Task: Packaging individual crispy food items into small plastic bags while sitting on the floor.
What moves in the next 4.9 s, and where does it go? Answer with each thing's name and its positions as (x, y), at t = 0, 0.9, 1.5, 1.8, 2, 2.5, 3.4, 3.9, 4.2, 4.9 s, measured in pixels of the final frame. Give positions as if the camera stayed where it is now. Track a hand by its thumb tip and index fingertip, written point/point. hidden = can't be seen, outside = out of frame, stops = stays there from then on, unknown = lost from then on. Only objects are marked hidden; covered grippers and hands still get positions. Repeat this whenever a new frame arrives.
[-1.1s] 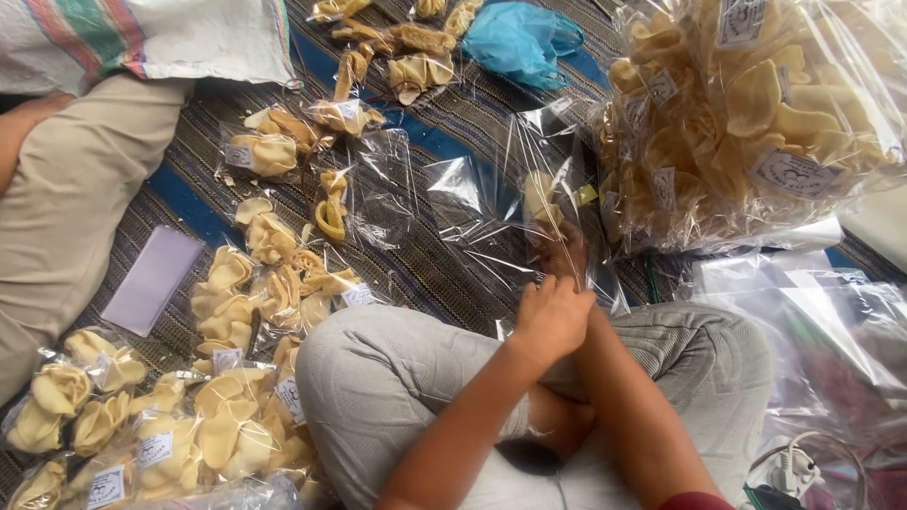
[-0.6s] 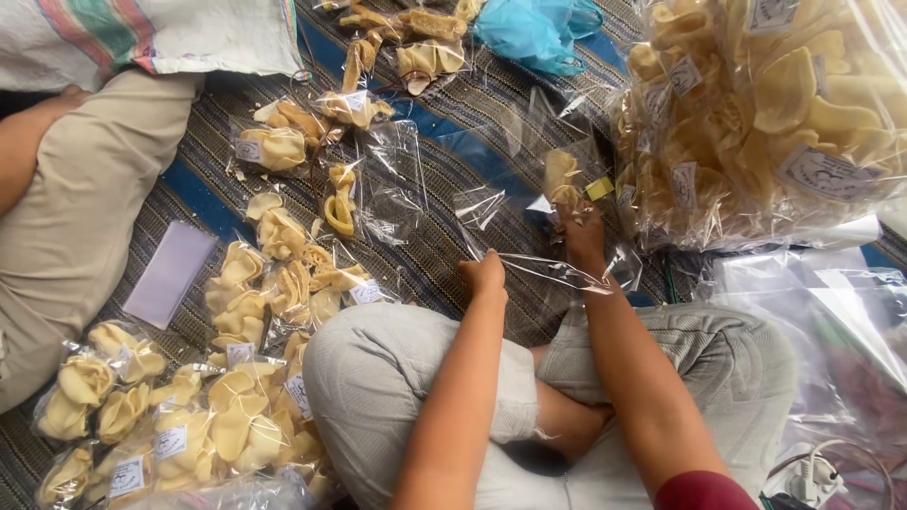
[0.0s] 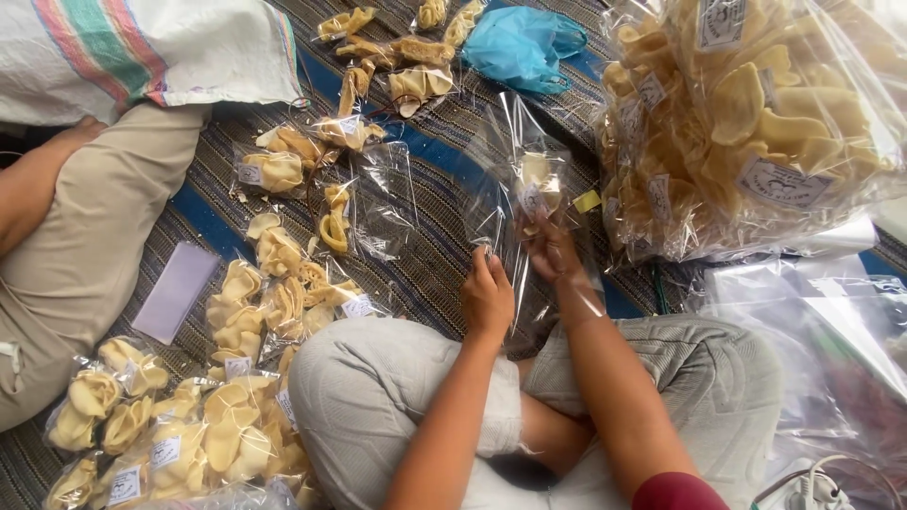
large clear plastic bag: (527, 227) (512, 247) (510, 248) (511, 247) (512, 247) (516, 248) (534, 244) (526, 243) (536, 250) (523, 250)
small packet of crackers: (537, 184) (531, 197) (538, 193) (535, 198) (536, 196) (534, 196) (544, 181) (557, 183) (572, 177) (547, 185)
left hand: (494, 260)/(490, 251) (469, 277)/(471, 250) (477, 297)/(468, 263) (478, 303)/(468, 271) (481, 304)/(469, 274) (481, 295)/(459, 252) (561, 287)/(553, 281) (496, 269)/(489, 265) (495, 273)/(487, 260) (495, 295)/(482, 284)
right hand: (537, 210)/(542, 194) (561, 224)/(553, 219) (535, 223)/(551, 229) (547, 228)/(559, 211) (542, 223)/(555, 209) (544, 231)/(553, 215) (565, 243)/(551, 222) (551, 216)/(564, 204) (618, 224)/(565, 208) (584, 196)/(609, 203)

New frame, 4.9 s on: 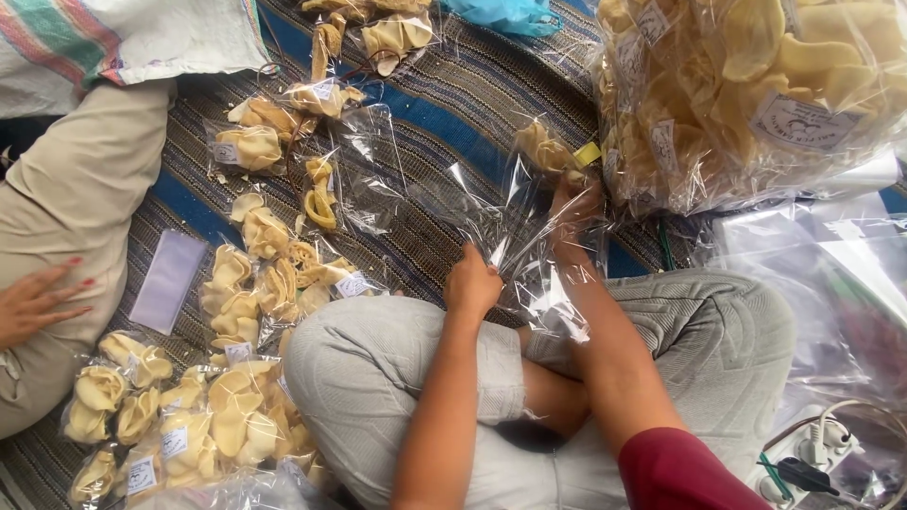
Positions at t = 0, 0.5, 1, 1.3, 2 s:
left hand: (493, 271)/(478, 259) (491, 271)/(474, 260) (492, 268)/(474, 254) (494, 269)/(475, 252) (468, 250)/(451, 229)
right hand: (582, 156)/(609, 161) (558, 180)/(595, 185) (534, 184)/(541, 179) (515, 186)/(532, 153) (509, 197)/(515, 179)

